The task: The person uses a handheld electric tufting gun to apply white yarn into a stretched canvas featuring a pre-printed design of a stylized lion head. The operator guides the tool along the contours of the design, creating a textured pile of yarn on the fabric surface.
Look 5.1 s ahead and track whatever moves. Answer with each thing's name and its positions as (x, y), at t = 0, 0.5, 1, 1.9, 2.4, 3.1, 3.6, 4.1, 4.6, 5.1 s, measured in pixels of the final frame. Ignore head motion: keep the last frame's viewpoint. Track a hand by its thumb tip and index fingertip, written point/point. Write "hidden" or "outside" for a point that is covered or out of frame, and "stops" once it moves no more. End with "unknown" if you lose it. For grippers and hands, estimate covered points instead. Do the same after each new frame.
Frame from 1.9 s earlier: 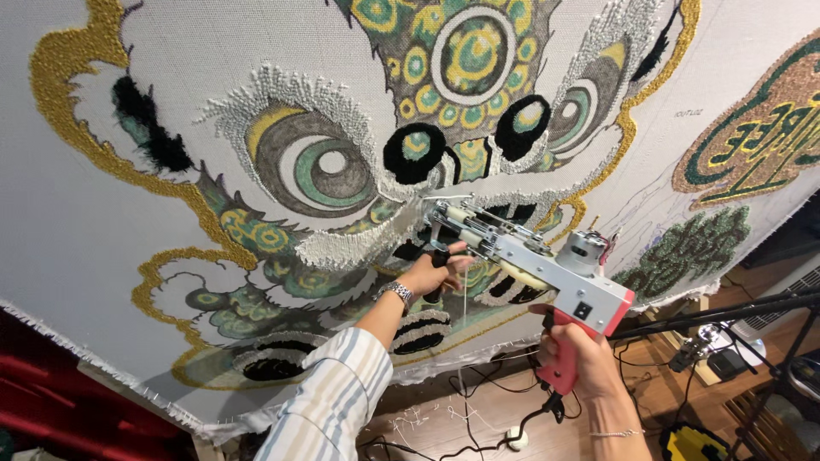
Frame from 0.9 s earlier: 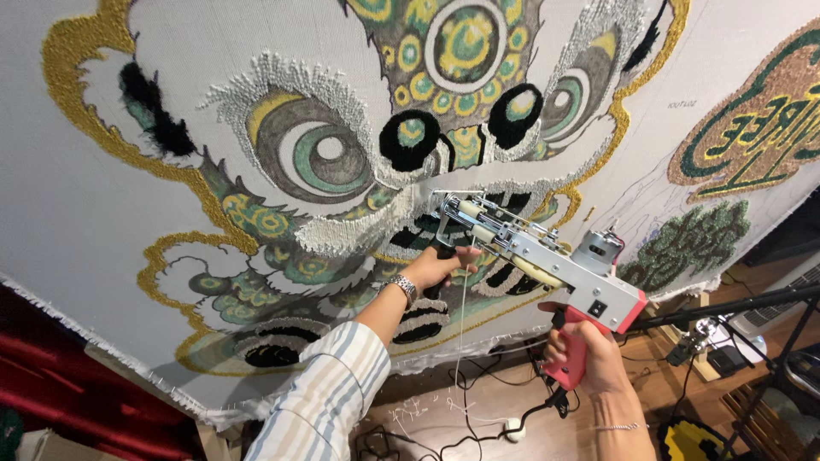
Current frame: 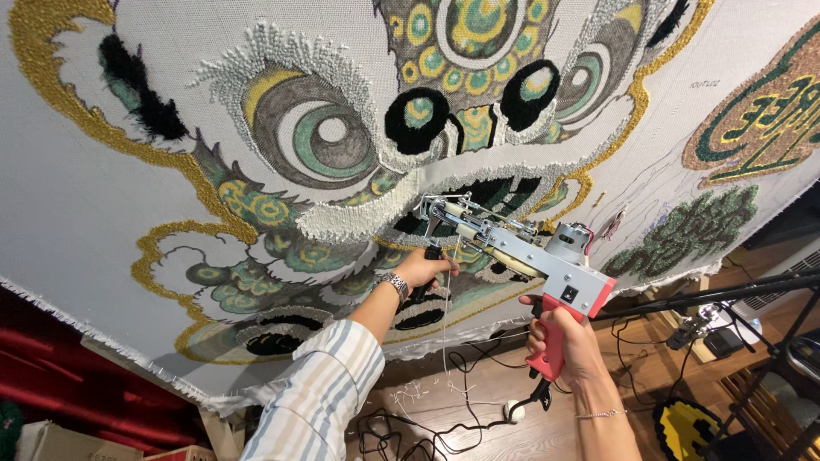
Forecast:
grey and pink electric tufting gun: (536, 261) (530, 260) (513, 255) (480, 254) (475, 256) (473, 254) (477, 248) (481, 244) stops
left hand: (452, 264)/(454, 268) (449, 256)/(450, 260) (436, 252)/(434, 255) (392, 230)/(382, 229) (388, 228)/(380, 221) (389, 222)/(380, 214) (389, 214)/(379, 208) stops
right hand: (546, 315)/(524, 302) (536, 310)/(516, 299) (511, 304)/(499, 289) (475, 304)/(482, 297) (473, 305)/(478, 292) (472, 301)/(479, 286) (472, 295)/(482, 278) stops

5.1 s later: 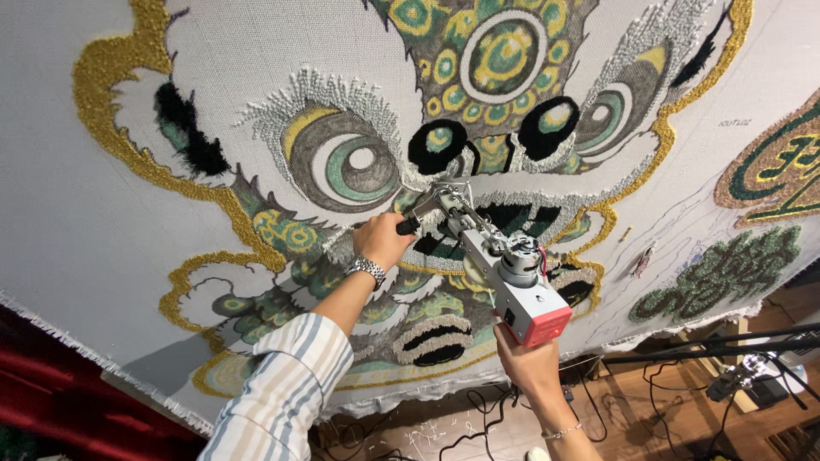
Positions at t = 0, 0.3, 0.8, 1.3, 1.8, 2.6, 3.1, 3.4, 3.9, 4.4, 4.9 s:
grey and pink electric tufting gun: (505, 277) (507, 278) (521, 281) (589, 284) (590, 291) (559, 289) (547, 286) (564, 296) (560, 295) (555, 292) (553, 292)
left hand: (414, 237)/(405, 230) (414, 239)/(405, 230) (437, 250)/(425, 250) (506, 268)/(510, 269) (498, 278)/(501, 278) (476, 298)/(469, 299) (475, 285)/(466, 289) (478, 293)/(483, 293) (482, 290)/(474, 295) (479, 287)/(472, 293) (471, 287)/(471, 291)
right hand: (498, 325)/(503, 312) (498, 329)/(504, 317) (517, 339)/(524, 326) (608, 351)/(581, 324) (605, 355)/(577, 329) (573, 346)/(550, 329) (558, 343)/(541, 324) (580, 356)/(557, 335) (575, 352)/(551, 332) (569, 350)/(548, 331) (560, 349)/(541, 330)

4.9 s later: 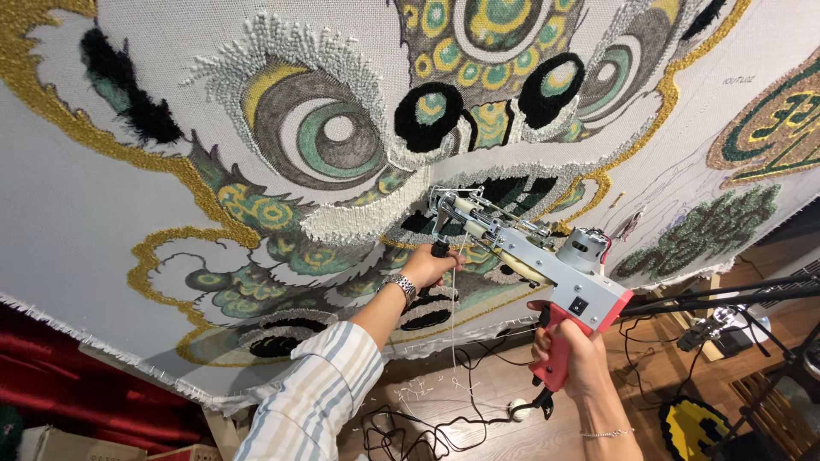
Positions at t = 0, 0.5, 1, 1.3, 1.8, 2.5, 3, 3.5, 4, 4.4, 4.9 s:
grey and pink electric tufting gun: (545, 265) (524, 263) (493, 263) (495, 261) (497, 257) (503, 247) (505, 243) (507, 243) (514, 246) (567, 244) (600, 255)
left hand: (459, 260)/(459, 263) (445, 247)/(438, 252) (405, 225)/(394, 226) (406, 222)/(395, 223) (407, 217)/(396, 217) (409, 211)/(397, 209) (408, 209)/(397, 205) (408, 207)/(396, 203) (416, 215)/(403, 214) (480, 230)/(473, 214) (497, 242)/(495, 247)
right hand: (554, 326)/(533, 306) (522, 317)/(512, 301) (485, 314)/(486, 308) (485, 313)/(487, 307) (487, 309)/(488, 302) (495, 301)/(497, 297) (495, 297)/(495, 292) (496, 299)/(496, 292) (508, 304)/(504, 293) (580, 310)/(561, 287) (617, 326)/(586, 296)

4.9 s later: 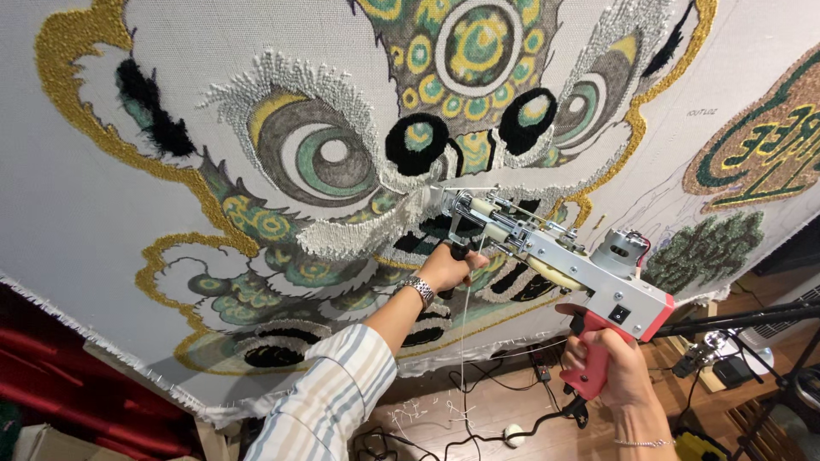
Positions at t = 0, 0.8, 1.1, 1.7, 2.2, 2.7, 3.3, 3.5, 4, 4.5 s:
grey and pink electric tufting gun: (575, 271) (573, 302) (569, 301) (539, 292) (536, 289) (527, 284) (477, 280) (467, 283) (477, 279) (479, 277)
left hand: (482, 260)/(481, 266) (469, 279)/(464, 286) (473, 282)/(478, 283) (453, 286)/(456, 291) (452, 286)/(455, 290) (448, 279)/(448, 283) (409, 260)/(398, 253) (394, 255)/(385, 248) (388, 243)/(382, 237) (389, 244)/(383, 243)
right hand: (589, 338)/(562, 310) (583, 372)/(554, 340) (579, 365)/(555, 343) (552, 350)/(533, 331) (547, 349)/(526, 332) (534, 341)/(514, 325) (469, 327)/(479, 311) (463, 326)/(472, 308) (466, 328)/(466, 324) (467, 329)/(469, 322)

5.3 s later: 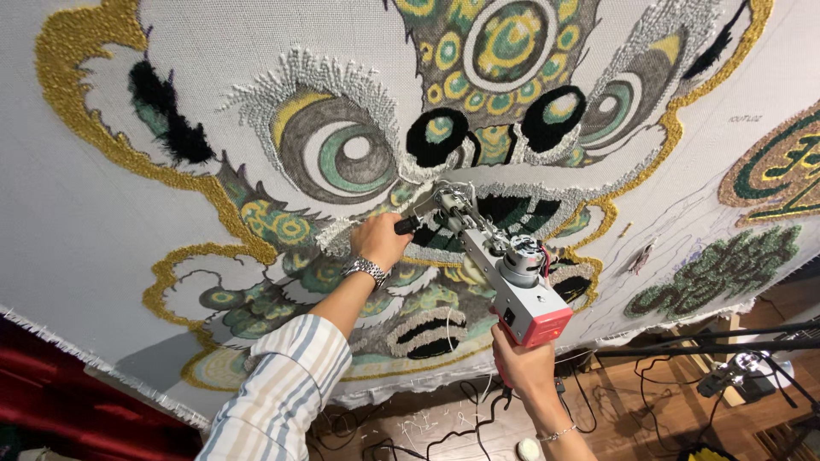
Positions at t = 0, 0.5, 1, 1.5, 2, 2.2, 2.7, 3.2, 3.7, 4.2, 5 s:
grey and pink electric tufting gun: (505, 274) (509, 271) (510, 271) (513, 271) (515, 274) (514, 273) (545, 274) (592, 277) (597, 292) (562, 292) (555, 288)
left hand: (411, 235)/(404, 230) (410, 231)/(404, 227) (411, 229)/(405, 224) (412, 230)/(405, 223) (413, 233)/(404, 220) (412, 233)/(405, 220) (450, 247)/(436, 243) (506, 256)/(509, 259) (496, 273)/(504, 273) (473, 290)/(476, 295) (470, 297)/(463, 297)
right hand: (495, 329)/(499, 321) (497, 325)/(505, 322) (498, 325)/(501, 321) (499, 325)/(498, 316) (501, 329)/(505, 321) (502, 329)/(502, 323) (537, 336)/(532, 315) (604, 348)/(579, 320) (610, 360)/(582, 331) (577, 355)/(559, 334) (566, 350)/(544, 332)

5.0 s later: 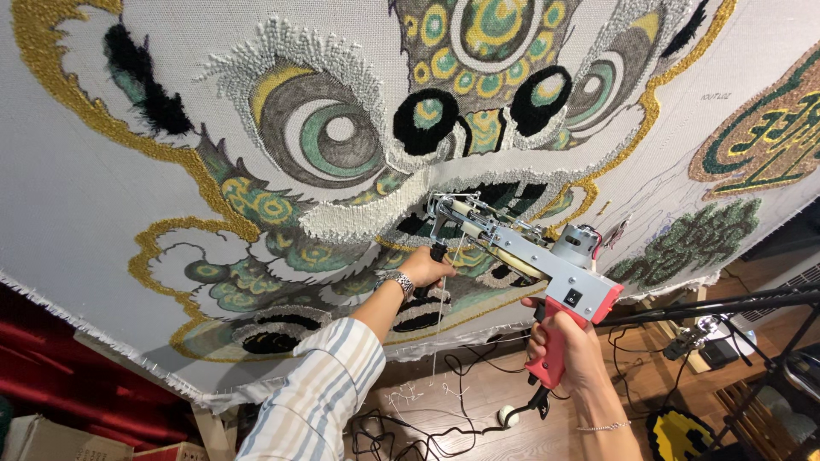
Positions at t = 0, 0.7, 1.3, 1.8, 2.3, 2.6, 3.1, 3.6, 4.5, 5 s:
grey and pink electric tufting gun: (538, 261) (517, 263) (480, 263) (485, 256) (493, 252) (495, 250) (502, 250) (564, 247) (564, 267) (548, 262)
left hand: (455, 272)/(448, 272) (434, 245)/(418, 242) (399, 221)/(389, 209) (400, 213)/(390, 201) (398, 208)/(388, 190) (400, 203)/(390, 187) (407, 202)/(394, 192) (488, 229)/(491, 224) (479, 257)/(480, 262) (463, 264)/(454, 267)
right hand: (548, 320)/(527, 304) (507, 310)/(501, 296) (468, 312)/(472, 313) (474, 307)/(476, 306) (478, 303)/(480, 307) (479, 301)/(479, 302) (486, 303)/(486, 295) (569, 314)/(556, 290) (577, 330)/(555, 306) (559, 323)/(539, 304)

